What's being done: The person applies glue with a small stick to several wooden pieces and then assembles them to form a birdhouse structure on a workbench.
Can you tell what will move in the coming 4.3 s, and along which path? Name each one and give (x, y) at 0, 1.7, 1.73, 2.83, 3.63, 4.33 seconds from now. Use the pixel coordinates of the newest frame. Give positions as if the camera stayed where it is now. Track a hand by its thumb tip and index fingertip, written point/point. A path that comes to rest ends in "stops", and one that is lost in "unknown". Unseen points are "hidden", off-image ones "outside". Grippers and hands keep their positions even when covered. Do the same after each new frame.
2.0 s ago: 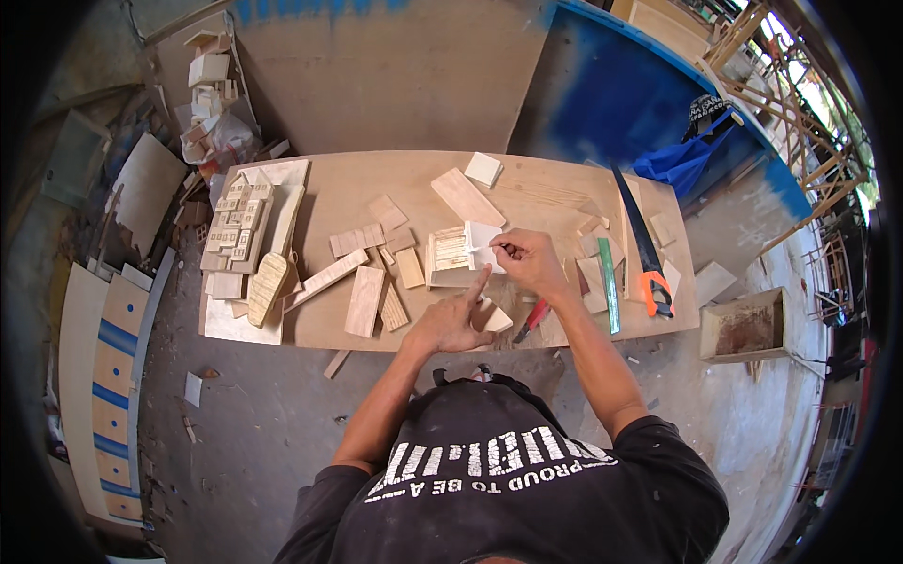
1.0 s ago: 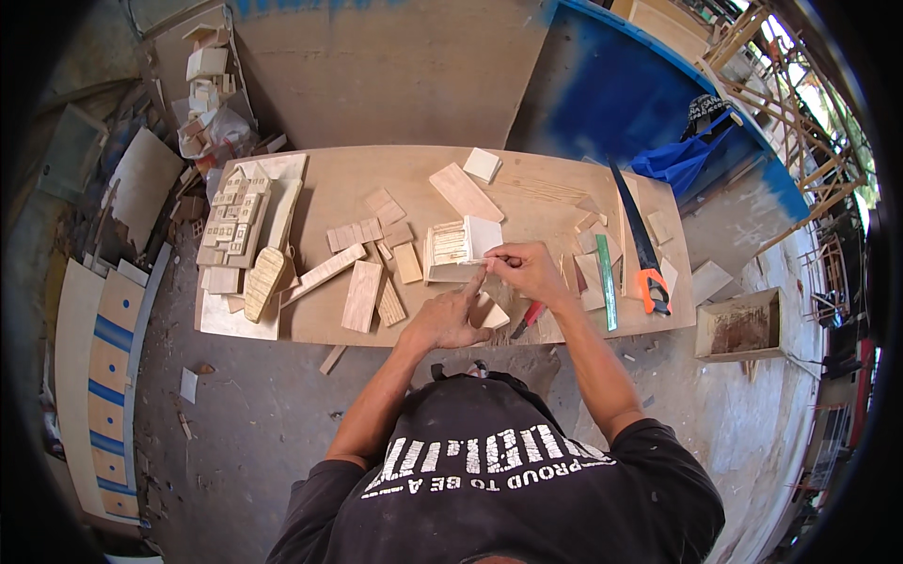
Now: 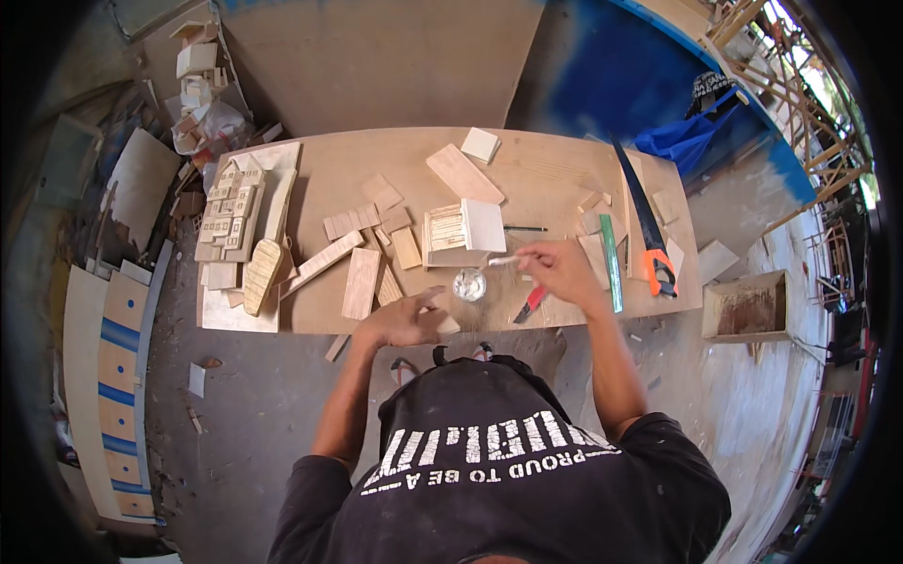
small glue stick: (502, 259) (475, 283) (477, 282) (479, 204) (477, 237) (493, 242)
square wooden roof panel: (440, 321) (456, 324) (456, 324) (497, 294) (497, 301) (494, 308)
left hand: (437, 341)/(442, 286) (453, 346)/(453, 278) (454, 345)/(453, 277) (497, 321)/(505, 258) (495, 328)/(504, 267) (490, 334)/(500, 276)
right hand: (527, 263)/(521, 257) (484, 279)/(480, 280) (487, 280)/(482, 279) (496, 206)/(489, 199) (501, 246)/(491, 237) (513, 241)/(507, 236)

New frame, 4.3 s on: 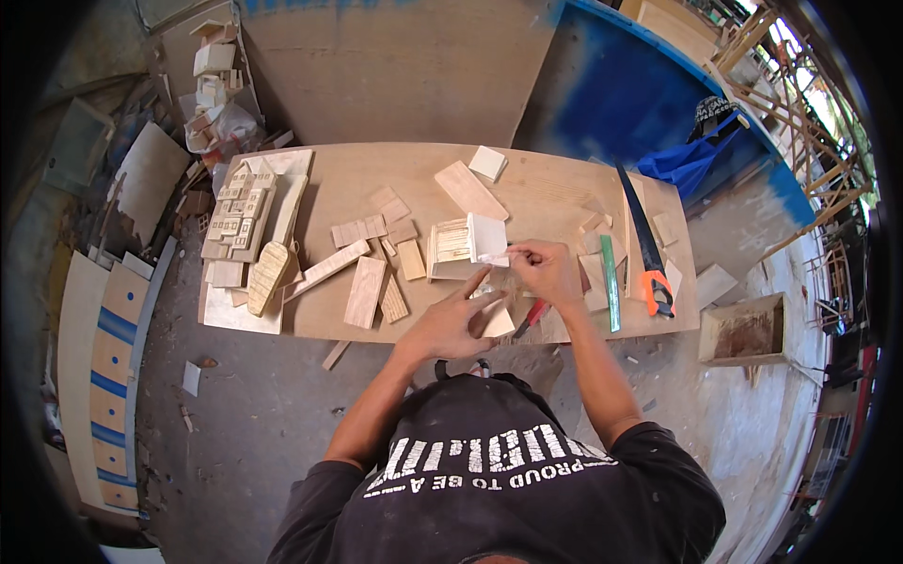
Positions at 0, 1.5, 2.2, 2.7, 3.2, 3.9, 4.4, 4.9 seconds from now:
square wooden roof panel: (494, 320) (449, 238) (454, 239) (453, 239) (454, 239) (455, 240) (456, 240) (448, 236)
left hand: (489, 345)/(501, 290) (443, 269)/(449, 218) (447, 269)/(452, 221) (445, 268)/(450, 221) (450, 273)/(454, 213) (467, 269)/(459, 214) (466, 269)/(459, 213) (455, 252)/(441, 191)
right hand: (514, 256)/(509, 251) (485, 272)/(479, 224) (483, 271)/(476, 225) (482, 271)/(473, 223) (481, 272)/(476, 221) (476, 271)/(481, 206) (476, 270)/(480, 206) (480, 269)/(484, 195)

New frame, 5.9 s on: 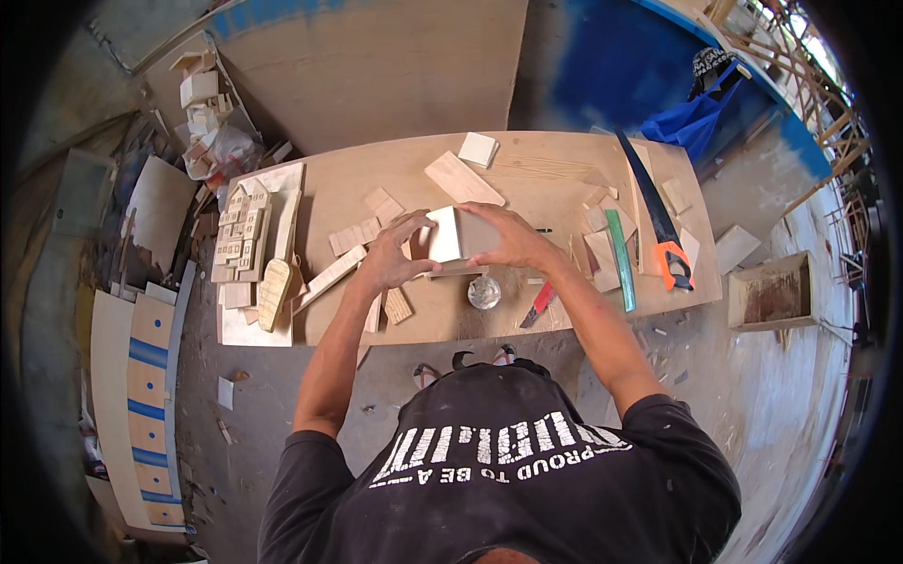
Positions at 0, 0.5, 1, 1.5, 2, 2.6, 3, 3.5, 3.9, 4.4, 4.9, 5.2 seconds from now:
wooden birdhouse: (461, 243) (461, 241) (456, 241) (451, 223) (442, 243) (450, 268) (458, 284) (469, 314) (469, 324) (469, 338) (464, 341) (462, 334)
square wooden roof panel: (440, 235) (439, 232) (431, 236) (419, 197) (409, 221) (417, 240) (425, 250) (439, 280) (445, 288) (445, 299) (437, 306) (431, 302)
left hand: (437, 267)/(432, 222) (437, 269)/(428, 218) (441, 273)/(422, 235) (439, 247)/(400, 204) (405, 256)/(388, 211) (432, 278)/(427, 223) (447, 306)/(416, 238) (452, 337)/(431, 270) (456, 347)/(440, 283) (454, 353)/(443, 291) (453, 358)/(440, 300) (450, 355)/(432, 300)
right hand: (474, 266)/(463, 204) (472, 267)/(463, 203) (475, 276)/(485, 221) (473, 236)/(470, 213) (471, 250)/(470, 246) (474, 284)/(479, 259) (486, 307)/(494, 270) (500, 312)/(481, 275) (495, 318)/(483, 283) (486, 331)/(469, 287) (483, 337)/(463, 289) (545, 308)/(537, 264)

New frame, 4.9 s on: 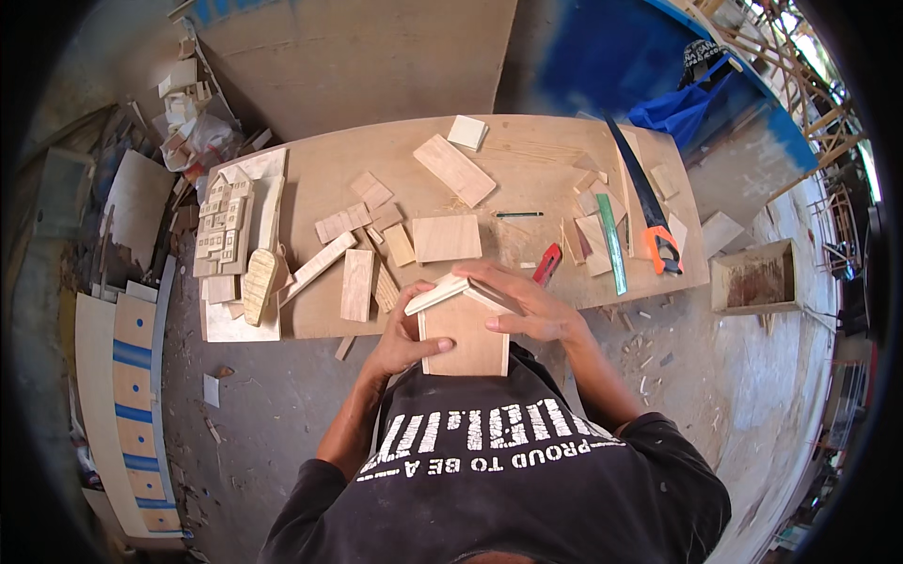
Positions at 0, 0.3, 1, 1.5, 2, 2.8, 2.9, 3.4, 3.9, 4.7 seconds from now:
wooden birdhouse: (464, 329) (461, 321) (468, 307) (469, 313) (472, 268) (473, 247) (468, 236) (451, 223) stops
square wooden roof panel: (436, 293) (429, 289) (427, 280) (427, 287) (443, 232) (446, 217) (443, 208) (426, 215) stops
left hand: (452, 346)/(436, 286) (450, 343)/(429, 286) (434, 315)/(435, 263) (435, 328)/(439, 266) (425, 294)/(403, 238) (452, 280)/(439, 226) (447, 271)/(436, 219) (436, 257)/(407, 206) (418, 267)/(386, 204) (427, 258)/(417, 197)
right hand: (485, 324)/(463, 275) (547, 292)/(534, 249) (488, 340)/(494, 280) (488, 343)/(492, 287) (502, 285)/(493, 263) (500, 278)/(499, 242) (493, 271)/(493, 232) (470, 252)/(473, 218) (499, 249)/(504, 205) (477, 249)/(466, 205)

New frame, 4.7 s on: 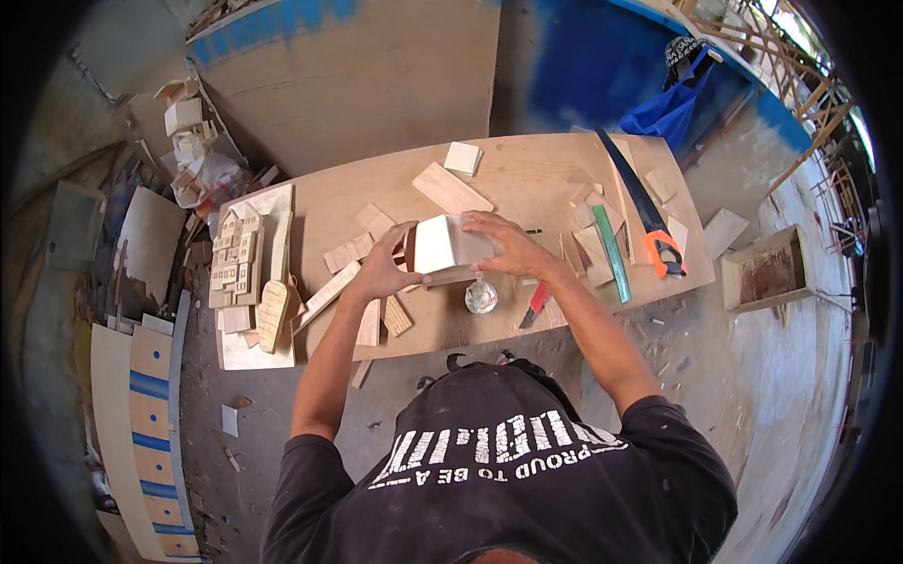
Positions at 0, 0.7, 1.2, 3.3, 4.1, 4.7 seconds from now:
wooden birdhouse: (454, 251) (455, 250) (450, 248) (463, 268) (446, 250) (451, 249)
left hand: (430, 282)/(417, 224) (433, 282)/(417, 221) (439, 285)/(430, 247) (419, 280)/(403, 243) (438, 280)/(430, 241) (435, 288)/(416, 241)
right hand: (477, 270)/(463, 229) (475, 270)/(461, 228) (473, 273)/(463, 237) (493, 288)/(491, 266) (476, 265)/(463, 196) (474, 267)/(454, 209)

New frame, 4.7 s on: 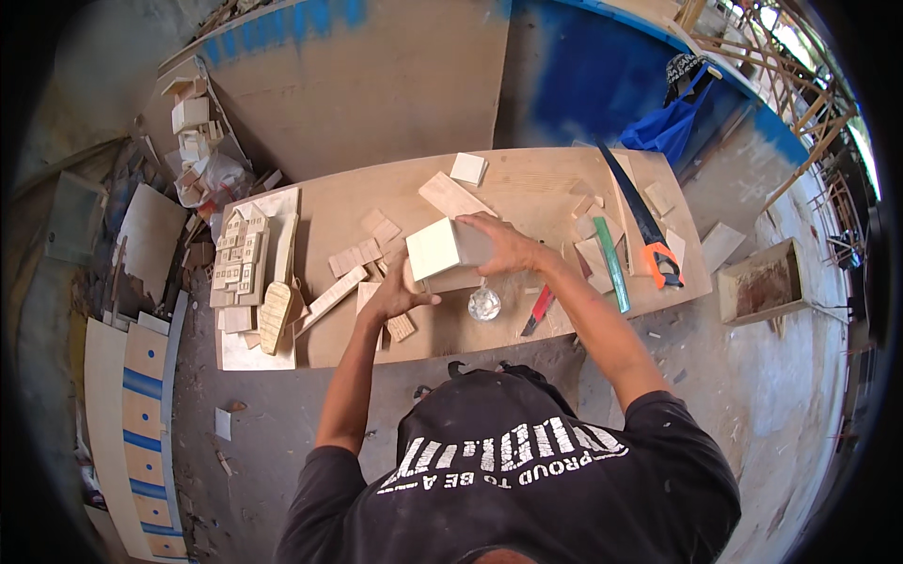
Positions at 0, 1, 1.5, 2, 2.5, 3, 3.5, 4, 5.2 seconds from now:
wooden birdhouse: (453, 257) (453, 262) (454, 261) (446, 266) (447, 235) (445, 256) (454, 276) (463, 297) (468, 317)
square wooden roof panel: (432, 248) (436, 259) (437, 258) (424, 264) (417, 199) (409, 228) (422, 245) (428, 265) (444, 279)
left hand: (436, 295)/(418, 249) (438, 294)/(431, 253) (438, 295)/(431, 252) (437, 299)/(411, 258) (428, 260)/(427, 250) (431, 264)/(418, 214) (438, 289)/(425, 236) (448, 318)/(427, 264) (454, 346)/(453, 304)
right hand: (475, 274)/(456, 218) (476, 280)/(459, 226) (475, 284)/(456, 226) (470, 296)/(480, 245) (475, 241)/(470, 239) (473, 267)/(472, 264) (480, 291)/(477, 278) (491, 310)/(491, 297) (494, 326)/(497, 276)

